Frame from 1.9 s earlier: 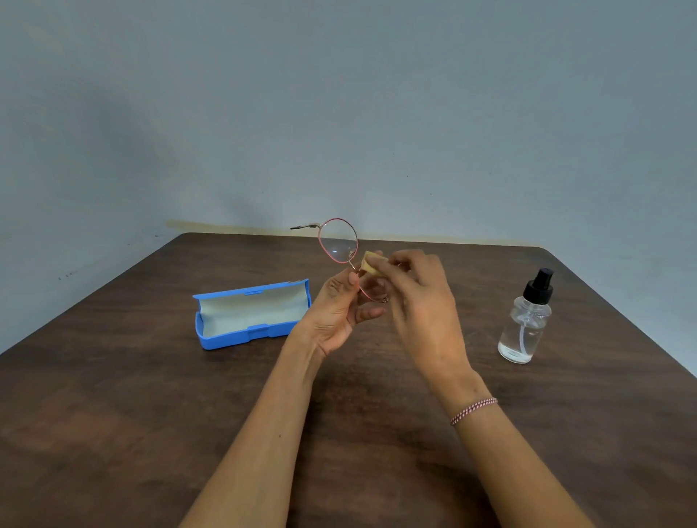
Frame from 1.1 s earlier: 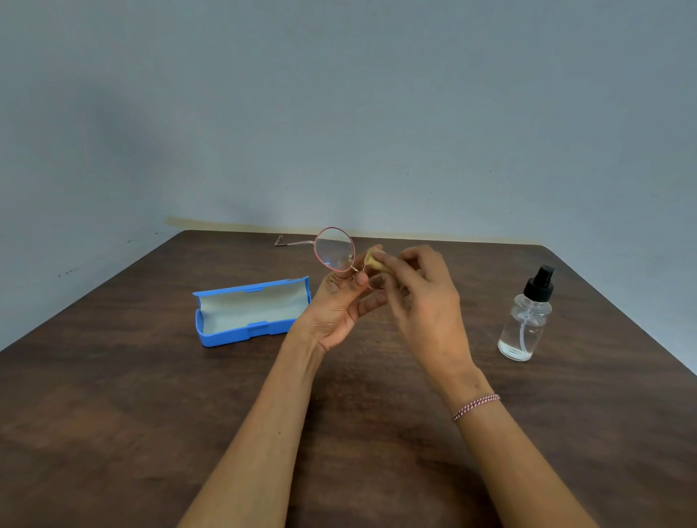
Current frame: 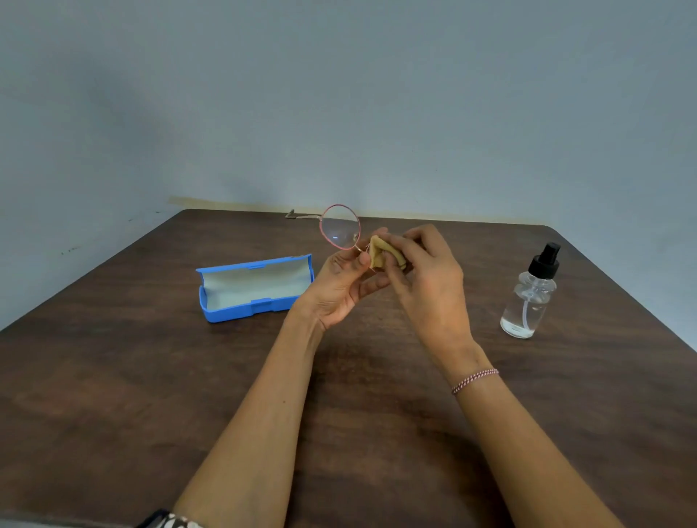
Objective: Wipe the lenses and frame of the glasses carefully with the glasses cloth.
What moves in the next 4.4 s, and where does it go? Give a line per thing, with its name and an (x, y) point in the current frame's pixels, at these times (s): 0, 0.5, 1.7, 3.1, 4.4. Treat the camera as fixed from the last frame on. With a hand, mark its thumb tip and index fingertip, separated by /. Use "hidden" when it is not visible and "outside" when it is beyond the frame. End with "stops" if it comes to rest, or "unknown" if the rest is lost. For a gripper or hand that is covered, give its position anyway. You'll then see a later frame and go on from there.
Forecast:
yellow glasses cloth: (383, 251) (384, 253) (398, 244) (399, 247) (394, 241)
right hand: (387, 253)/(384, 233) (392, 255)/(386, 233) (398, 244)/(404, 241) (396, 246)/(399, 226) (396, 249)/(390, 228)

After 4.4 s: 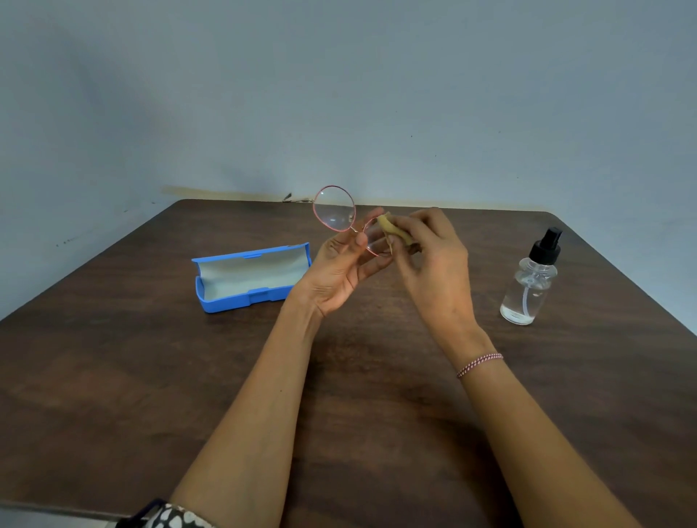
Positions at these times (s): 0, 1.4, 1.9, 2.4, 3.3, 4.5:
pink wire-frame glasses: (355, 230) (354, 213) (363, 237) (352, 233) (371, 240) (370, 233)
yellow glasses cloth: (392, 228) (398, 239) (408, 243) (419, 241) (424, 247) (420, 236)
left hand: (375, 234)/(389, 212) (357, 219)/(375, 206) (371, 224)/(390, 251) (376, 231)/(376, 234) (397, 248)/(392, 236) (397, 243)/(396, 227)
right hand: (394, 236)/(388, 214) (403, 244)/(401, 229) (417, 255)/(408, 239) (418, 244)/(423, 238) (448, 231)/(425, 239) (433, 236)/(424, 223)

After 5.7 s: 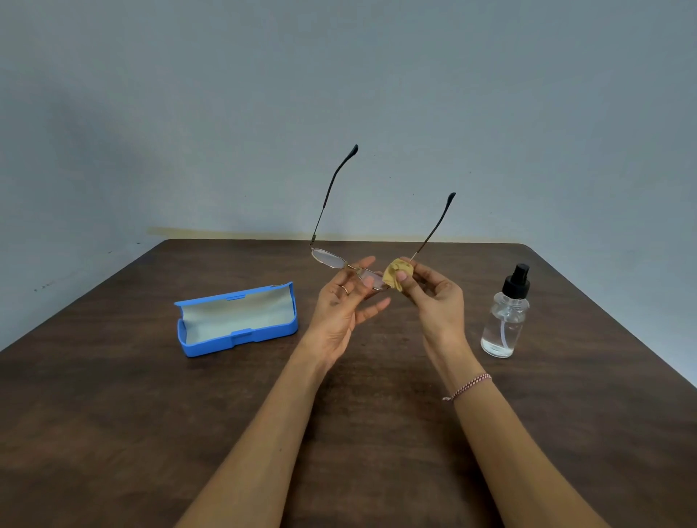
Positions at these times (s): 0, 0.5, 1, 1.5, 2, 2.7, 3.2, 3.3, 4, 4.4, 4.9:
pink wire-frame glasses: (354, 268) (337, 261) (339, 259) (352, 263) (352, 265) (353, 268) (353, 268) (350, 265) (345, 268) (341, 263) (350, 263)
yellow glasses cloth: (397, 273) (438, 256) (424, 264) (384, 284) (387, 284) (410, 265) (406, 267) (393, 274) (436, 250) (435, 255) (393, 276)
left hand: (375, 278)/(375, 259) (356, 278)/(353, 254) (357, 276)/(354, 252) (372, 282)/(369, 256) (374, 285)/(371, 261) (373, 284)/(373, 262) (375, 285)/(375, 265) (374, 283)/(374, 262) (363, 291)/(365, 275) (361, 284)/(363, 265) (373, 279)/(373, 260)
right hand: (396, 273)/(400, 260) (440, 251)/(452, 241) (424, 259)/(432, 251) (382, 286)/(386, 274) (384, 285)/(391, 274) (409, 268)/(418, 261) (403, 272)/(414, 263) (390, 281)/(397, 270) (431, 250)/(448, 241) (432, 253)/(443, 246) (391, 277)/(399, 269)

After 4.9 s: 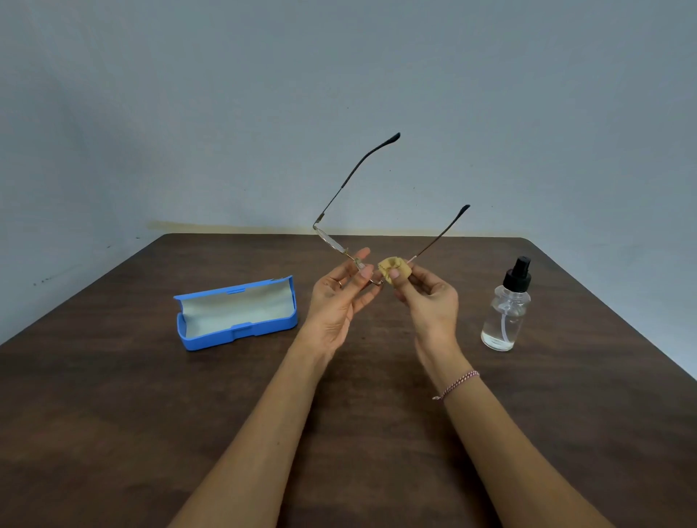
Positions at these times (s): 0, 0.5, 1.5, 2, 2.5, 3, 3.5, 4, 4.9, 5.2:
pink wire-frame glasses: (350, 256) (375, 271) (379, 280) (369, 278) (362, 271) (365, 275) (367, 277) (374, 290) (368, 287) (362, 272)
yellow glasses cloth: (393, 269) (414, 274) (420, 283) (411, 285) (358, 242) (352, 260) (357, 252) (415, 222) (377, 243) (347, 260)
left hand: (374, 272)/(373, 253) (352, 262)/(344, 243) (356, 262)/(359, 264) (358, 271)/(347, 261) (369, 275)/(351, 260) (370, 282)/(362, 264) (374, 285)/(366, 267) (380, 296)/(363, 271) (370, 291)/(356, 263) (360, 281)/(361, 264)
right hand: (391, 271)/(399, 262) (411, 277)/(419, 269) (420, 280)/(429, 277) (410, 286)/(421, 279) (362, 249)/(365, 236) (353, 267)/(357, 251) (359, 257)/(377, 245) (416, 225)/(449, 226) (378, 244)/(406, 244) (346, 265)/(376, 257)

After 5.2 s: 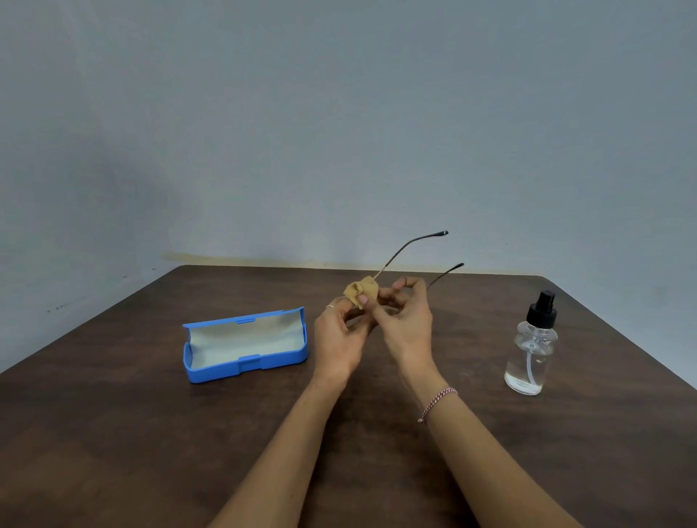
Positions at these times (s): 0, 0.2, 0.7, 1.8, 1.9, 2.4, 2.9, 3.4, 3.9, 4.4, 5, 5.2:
pink wire-frame glasses: (376, 305) (378, 305) (352, 299) (356, 295) (357, 297) (359, 299) (355, 305) (345, 298) (349, 297) (365, 303) (399, 319) (401, 327)
yellow glasses cloth: (360, 291) (362, 290) (364, 284) (373, 282) (387, 278) (398, 280) (426, 268) (452, 256) (405, 285) (379, 403) stops
left hand: (373, 314)/(374, 296) (374, 313)/(367, 292) (361, 307)/(347, 274) (360, 309)/(347, 268) (363, 312)/(352, 271) (370, 317)/(360, 277) (370, 320)/(354, 282) (362, 314)/(345, 279) (367, 308)/(342, 278) (374, 308)/(351, 286) (380, 313)/(376, 307) (381, 313)/(383, 316)
right hand: (359, 296)/(390, 288) (362, 291)/(394, 283) (362, 289)/(393, 278) (363, 286)/(378, 282) (377, 281)/(394, 279) (389, 283)/(415, 285) (418, 269)/(448, 276) (445, 257)/(473, 269) (400, 291)/(409, 282) (386, 408)/(376, 387) (440, 325)/(443, 319) (442, 327)/(443, 319)

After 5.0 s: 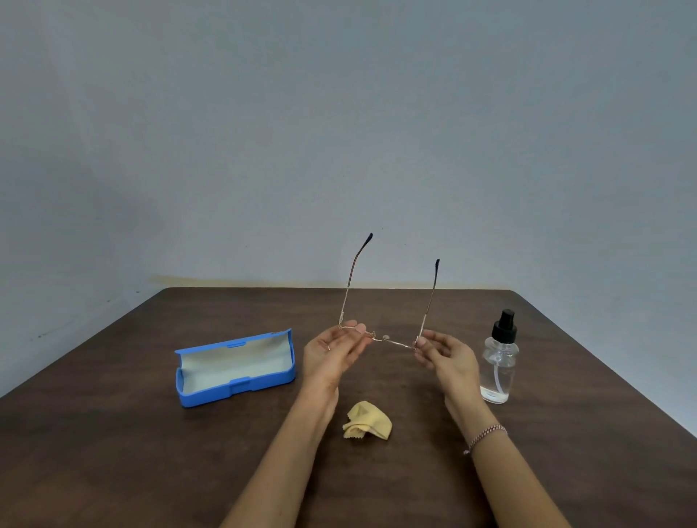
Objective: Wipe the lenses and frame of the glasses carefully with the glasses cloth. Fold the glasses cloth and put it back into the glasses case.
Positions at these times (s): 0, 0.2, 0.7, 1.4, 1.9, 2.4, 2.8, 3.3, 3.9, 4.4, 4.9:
pink wire-frame glasses: (380, 339) (383, 346) (379, 364) (384, 368) stops
yellow glasses cloth: (368, 421) (368, 421) (368, 421) (368, 421) (368, 421) (363, 412) (351, 430) (318, 405) (317, 403) (296, 395) (289, 384)
left hand: (363, 333)/(359, 327) (364, 333)/(366, 336) (338, 351)/(340, 350) (342, 357)/(341, 362) (341, 385)/(342, 377) (350, 405)/(357, 399) (342, 398)/(347, 406) (321, 390)/(321, 390) (321, 397)/(312, 382) (287, 387)/(288, 373) (272, 376)/(273, 359)
right hand: (418, 342)/(420, 336) (420, 344)/(420, 336) (414, 357)/(415, 354) (432, 356)/(420, 374) (404, 394)/(398, 382) (368, 407)/(366, 403) (358, 408)/(344, 406) (309, 392)/(325, 392) (326, 377)/(307, 394) (317, 371)/(307, 384) (304, 378)/(294, 376)

